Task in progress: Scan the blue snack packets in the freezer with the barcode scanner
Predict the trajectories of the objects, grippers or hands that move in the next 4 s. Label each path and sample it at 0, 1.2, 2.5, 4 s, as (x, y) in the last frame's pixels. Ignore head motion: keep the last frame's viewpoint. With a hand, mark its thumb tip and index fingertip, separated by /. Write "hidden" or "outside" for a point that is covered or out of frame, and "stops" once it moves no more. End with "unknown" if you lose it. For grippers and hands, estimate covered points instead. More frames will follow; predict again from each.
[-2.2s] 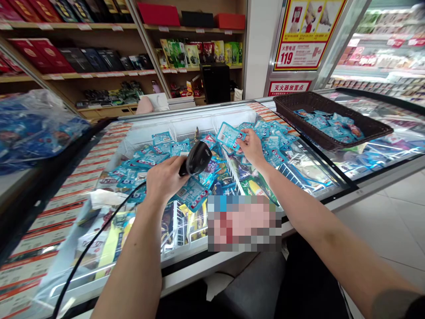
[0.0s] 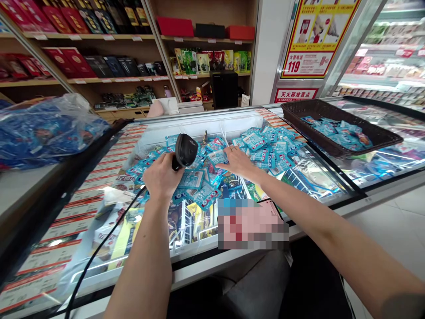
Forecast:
black corded barcode scanner: (184, 152) (211, 163) (208, 161) (177, 159)
blue snack packet: (218, 158) (237, 145) (245, 140) hidden
left hand: (182, 165)/(177, 157) (202, 173)/(203, 163) (202, 171)/(199, 163) (177, 172)/(169, 165)
right hand: (215, 165)/(223, 155) (247, 147)/(247, 141) (255, 143)/(254, 135) (222, 177)/(211, 167)

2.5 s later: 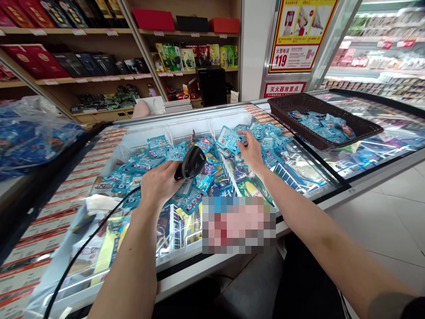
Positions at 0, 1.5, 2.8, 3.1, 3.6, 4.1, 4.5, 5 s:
black corded barcode scanner: (191, 164) (157, 164) (170, 168) (175, 168) (177, 170) (177, 170) (184, 172) (188, 174)
blue snack packet: hidden hidden (197, 165) (199, 164) (202, 167) (206, 169) (212, 154) (211, 153)
left hand: (186, 175)/(182, 166) (158, 178)/(149, 170) (164, 181)/(160, 172) (166, 181)/(164, 171) (168, 182)/(167, 172) (168, 183)/(167, 172) (173, 184)/(173, 173) (177, 186)/(178, 175)
right hand: (239, 142)/(238, 134) (206, 180)/(193, 170) (209, 170)/(206, 167) (206, 168)/(210, 166) (208, 168)/(206, 158) (210, 172)/(212, 159) (217, 151)/(218, 145) (215, 150)/(217, 145)

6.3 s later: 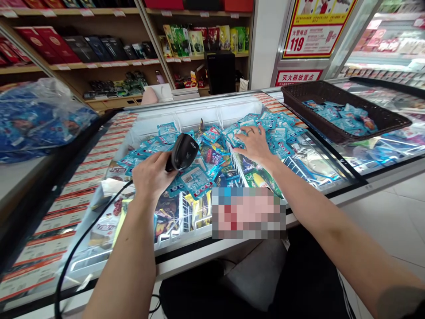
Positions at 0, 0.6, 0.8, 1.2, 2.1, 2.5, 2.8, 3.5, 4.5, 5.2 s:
black corded barcode scanner: (183, 152) (176, 150) (177, 150) (179, 151) (190, 155) (197, 160) (199, 159) (199, 159) (177, 150) (174, 150)
blue snack packet: (197, 180) (197, 180) (197, 180) (203, 170) (220, 144) (221, 143) (222, 142) (221, 142) (228, 147) hidden
left hand: (175, 165)/(173, 155) (172, 165)/(166, 155) (173, 164)/(167, 155) (174, 165)/(169, 155) (182, 168)/(180, 158) (185, 170)/(186, 161) (186, 171)/(188, 161) (189, 170)/(190, 161) (173, 165)/(167, 155) (172, 165)/(164, 154)
right hand: (236, 146)/(236, 135) (230, 150)/(227, 140) (218, 171)/(207, 168) (216, 178)/(214, 176) (228, 151)/(222, 134) (230, 145)/(223, 133) (231, 146)/(224, 133) (230, 144)/(224, 134) (231, 152)/(223, 150) (231, 150)/(227, 144)

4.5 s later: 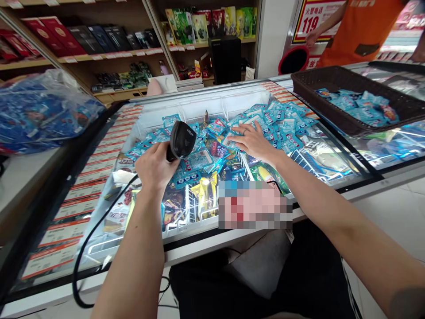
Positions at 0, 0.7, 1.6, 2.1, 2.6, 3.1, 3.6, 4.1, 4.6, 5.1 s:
black corded barcode scanner: (181, 141) (178, 141) (182, 141) (184, 142) (189, 143) (197, 148) (200, 151) (201, 151) (197, 147) (193, 146)
blue snack packet: hidden hidden (216, 152) (214, 149) (212, 149) (223, 135) (224, 135) (224, 135) (232, 130) (234, 131)
left hand: (178, 156)/(171, 146) (176, 156)/(169, 146) (178, 157)/(172, 147) (180, 157)/(174, 146) (183, 157)/(178, 147) (189, 159)/(187, 150) (191, 162)/(190, 152) (191, 162)/(191, 153) (187, 159)/(186, 150) (185, 159)/(183, 149)
right hand: (236, 144)/(228, 142) (236, 141)/(232, 135) (230, 149)/(222, 153) (227, 160)/(215, 162) (222, 157)/(223, 143) (235, 137)/(233, 128) (234, 136)/(232, 128) (235, 136)/(232, 128) (240, 130)/(238, 120) (231, 145)/(229, 139)

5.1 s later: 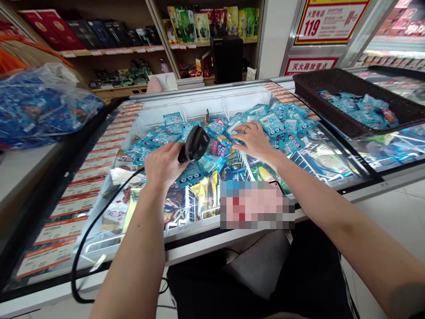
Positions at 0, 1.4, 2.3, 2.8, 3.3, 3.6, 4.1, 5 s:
black corded barcode scanner: (195, 144) (165, 135) (183, 140) (202, 149) (203, 150) (205, 151) (209, 152) (188, 141)
blue snack packet: hidden (184, 171) (218, 145) (233, 130) (233, 132) stops
left hand: (187, 157)/(185, 148) (168, 151)/(157, 144) (178, 154)/(173, 145) (192, 161)/(192, 151) (193, 161)/(193, 152) (195, 161)/(195, 152) (198, 163)/(198, 153) (180, 155)/(177, 146)
right hand: (233, 144)/(231, 139) (212, 182)/(195, 173) (223, 155)/(221, 135) (238, 134)/(238, 124) stops

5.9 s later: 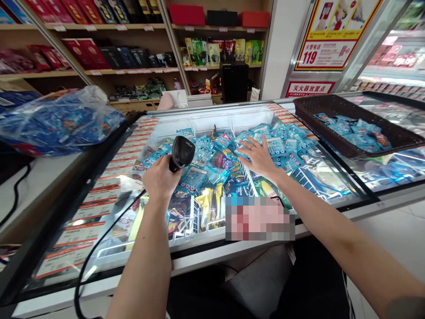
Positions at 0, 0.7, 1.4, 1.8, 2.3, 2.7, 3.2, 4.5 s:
black corded barcode scanner: (182, 152) (148, 158) (162, 160) (164, 161) (176, 160) (193, 158) (223, 159) (224, 162)
blue snack packet: hidden (205, 184) (205, 184) (205, 184) (209, 183) (231, 152) (246, 145) (246, 145)
left hand: (182, 165)/(175, 159) (148, 170)/(140, 167) (160, 174)/(153, 167) (162, 175)/(155, 166) (171, 175)/(166, 164) (186, 173)/(182, 163) (214, 169)/(214, 160) (214, 172)/(213, 164)
right hand: (239, 158)/(236, 152) (176, 146)/(176, 133) (183, 158)/(188, 152) (199, 165)/(198, 160) (217, 193)/(209, 172) (237, 152)/(236, 145) (254, 143)/(252, 137) (253, 144)/(252, 139)

